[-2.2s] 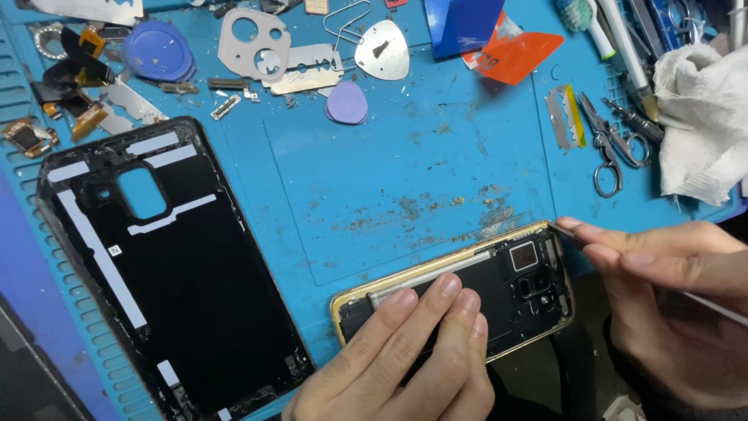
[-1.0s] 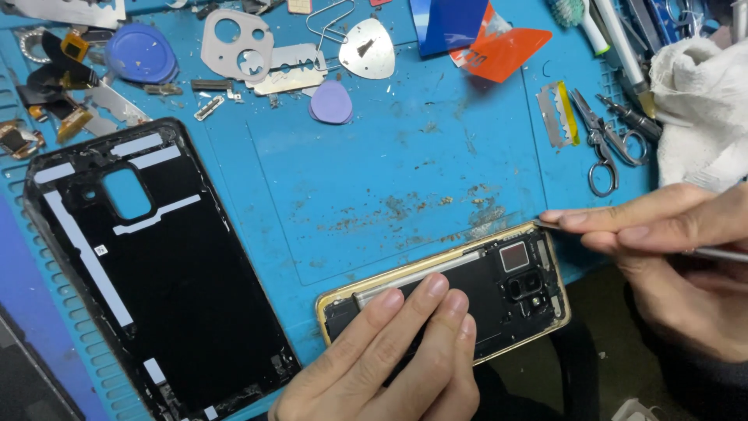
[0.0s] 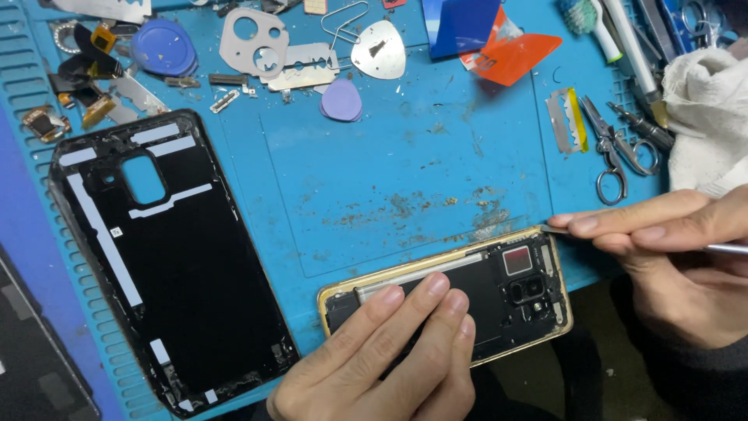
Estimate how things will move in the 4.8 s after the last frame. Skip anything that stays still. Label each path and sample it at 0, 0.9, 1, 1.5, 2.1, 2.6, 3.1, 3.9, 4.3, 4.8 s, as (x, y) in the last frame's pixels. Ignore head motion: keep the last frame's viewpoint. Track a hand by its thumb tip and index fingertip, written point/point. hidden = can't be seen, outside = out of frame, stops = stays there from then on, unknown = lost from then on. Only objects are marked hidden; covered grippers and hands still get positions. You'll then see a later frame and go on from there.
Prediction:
thin metal scraper knife: (705, 247) (707, 247) (692, 251) (703, 250) (719, 230) (714, 229) (701, 223) (696, 235) (685, 239) (680, 236)
right hand: (608, 234)/(613, 246) (608, 231)/(620, 236) (594, 244)/(645, 233) (603, 229)/(605, 234) (656, 223)/(707, 184) (641, 226)/(662, 220) (616, 220)/(647, 208) (608, 231)/(623, 232) (600, 237)/(640, 222) (591, 227)/(615, 234)

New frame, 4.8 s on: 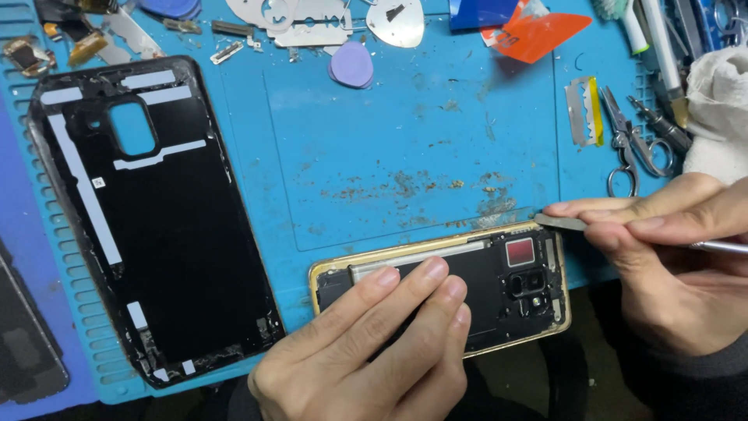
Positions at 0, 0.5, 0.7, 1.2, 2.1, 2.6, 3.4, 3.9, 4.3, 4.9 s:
thin metal scraper knife: (698, 244) (699, 244) (703, 249) (706, 254) (708, 256) (711, 260) (711, 261) (715, 253) (707, 250) (709, 252)
right hand: (603, 229)/(628, 238) (609, 234)/(653, 224) (609, 238)/(624, 249) (619, 238)/(659, 233) (620, 241)/(665, 234) (614, 242)/(652, 245) (613, 244)/(635, 252) (627, 236)/(658, 229) (610, 232)/(615, 246) (619, 236)/(657, 224)

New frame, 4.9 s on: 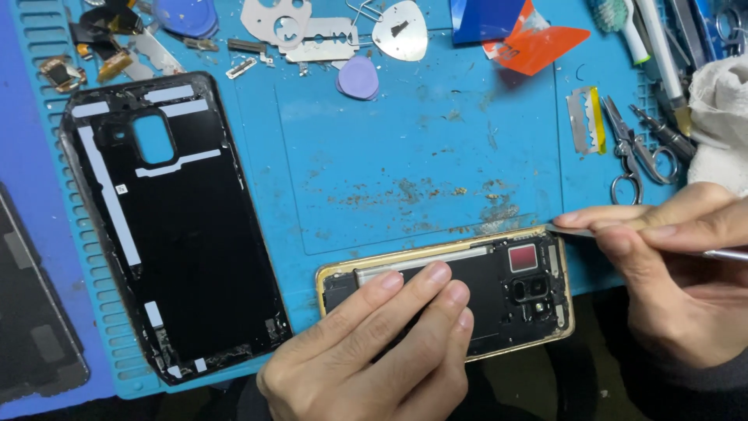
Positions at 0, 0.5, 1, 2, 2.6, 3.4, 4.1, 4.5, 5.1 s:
gold-framed smartphone with exposed internals: (448, 294) (449, 296) (447, 296) (446, 296) (449, 297) (451, 299) (466, 292) (474, 316) (449, 280)
thin metal scraper knife: (707, 253) (709, 258) (711, 253) (713, 232) (718, 228) (730, 222) (733, 199) (723, 199) (739, 257)
left hand: (455, 309)/(459, 335) (455, 309)/(457, 337) (455, 309)/(455, 336) (450, 311)/(456, 336) (455, 310)/(457, 338) (453, 313)/(458, 339) (454, 347)/(468, 328) (482, 349)/(480, 382) (439, 311)/(455, 315)
right hand: (618, 237)/(655, 225) (619, 240)/(656, 234) (625, 240)/(665, 229) (626, 226)/(650, 217) (631, 228)/(666, 208) (664, 213)/(638, 216) (645, 184)/(724, 177) (656, 179)/(726, 174) (643, 240)/(722, 232)

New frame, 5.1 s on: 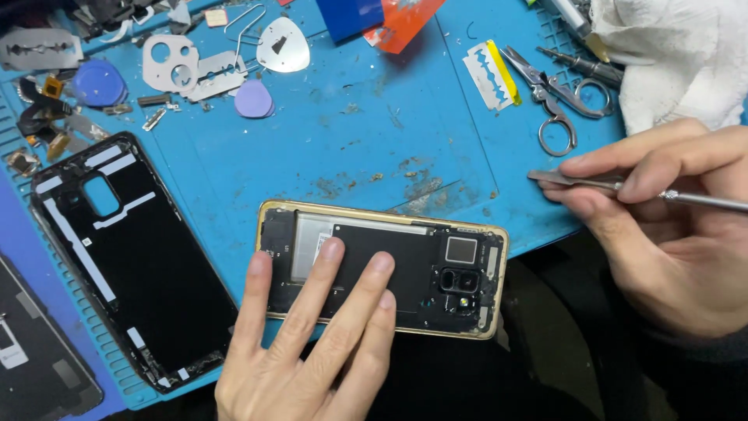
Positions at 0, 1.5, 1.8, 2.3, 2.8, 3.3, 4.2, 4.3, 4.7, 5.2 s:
thin metal scraper knife: (671, 195) (612, 278) (622, 284) (619, 278) (607, 273) (620, 273) (607, 279) (616, 281) (624, 284) (600, 301)
left hand: (377, 301)/(387, 302) (394, 284)/(418, 279) (391, 282)/(415, 292) (392, 274)/(405, 311) (387, 276)/(404, 307) (390, 278)/(401, 310) (389, 279)/(403, 307) (389, 282)/(400, 311) (384, 280)/(404, 302) (387, 285)/(398, 316)
right hand: (580, 195)/(647, 173) (565, 279)/(575, 262) (589, 263)/(548, 251) (568, 278)/(564, 270) (543, 277)/(565, 263) (560, 259)/(555, 265) (538, 247)/(537, 259) (550, 268)/(561, 272) (564, 263)/(518, 254) (555, 289)/(507, 263)

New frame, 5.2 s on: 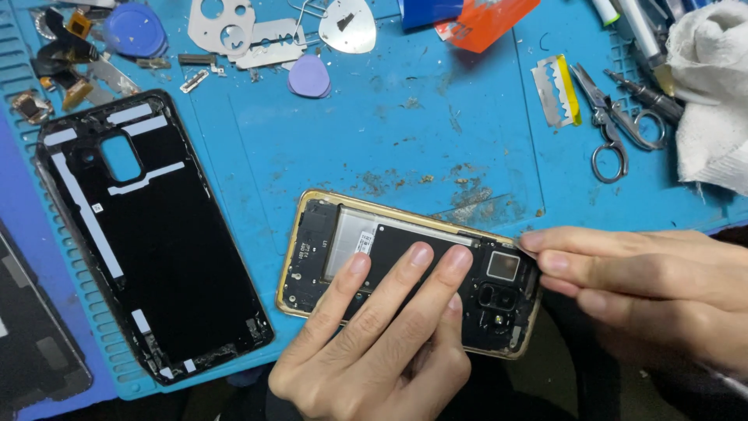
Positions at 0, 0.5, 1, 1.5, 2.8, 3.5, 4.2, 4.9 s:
gold-framed smartphone with exposed internals: (414, 272) (414, 274) (413, 273) (414, 273) (406, 275) (401, 276) stops
thin metal scraper knife: (649, 330) (655, 340) (672, 321) (682, 305) (637, 300) (625, 298) (568, 287) (561, 291)
left hand: (434, 291)/(444, 326) (432, 290)/(446, 324) (434, 290)/(448, 322) (433, 288)/(449, 315) (440, 289)/(441, 323) (441, 284)/(432, 331) (438, 289)/(432, 328) (436, 296)/(428, 332)
right hand: (597, 310)/(549, 278) (596, 321)/(563, 285) (625, 293)/(572, 276) (585, 275)/(604, 302) (537, 258)/(535, 272) (551, 295)/(560, 277) (488, 264)/(473, 252) (488, 269)/(498, 274)

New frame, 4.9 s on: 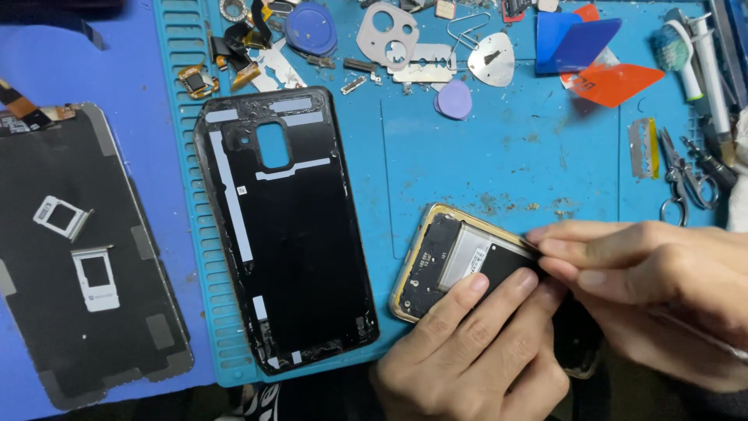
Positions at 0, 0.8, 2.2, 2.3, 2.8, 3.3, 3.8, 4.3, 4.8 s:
gold-framed smartphone with exposed internals: (500, 291) (535, 294) (583, 302) (594, 270) (551, 288) (524, 292) (556, 363) (542, 336) (520, 326)
thin metal scraper knife: (657, 313) outside outside outside outside (747, 264) outside outside outside
left hand: (545, 309)/(533, 341) (557, 314)/(565, 329) (611, 327)/(618, 329) (618, 288)/(629, 296) (575, 300)/(582, 320) (544, 341)/(564, 322) (596, 389)/(597, 399) (569, 361)/(583, 375) (559, 346)/(580, 369)
right hand: (577, 290)/(594, 294) (692, 230)/(711, 235) (717, 134)/outside (720, 58)/outside outside (712, 229)/(686, 217) outside (704, 290)/outside outside/(745, 388)

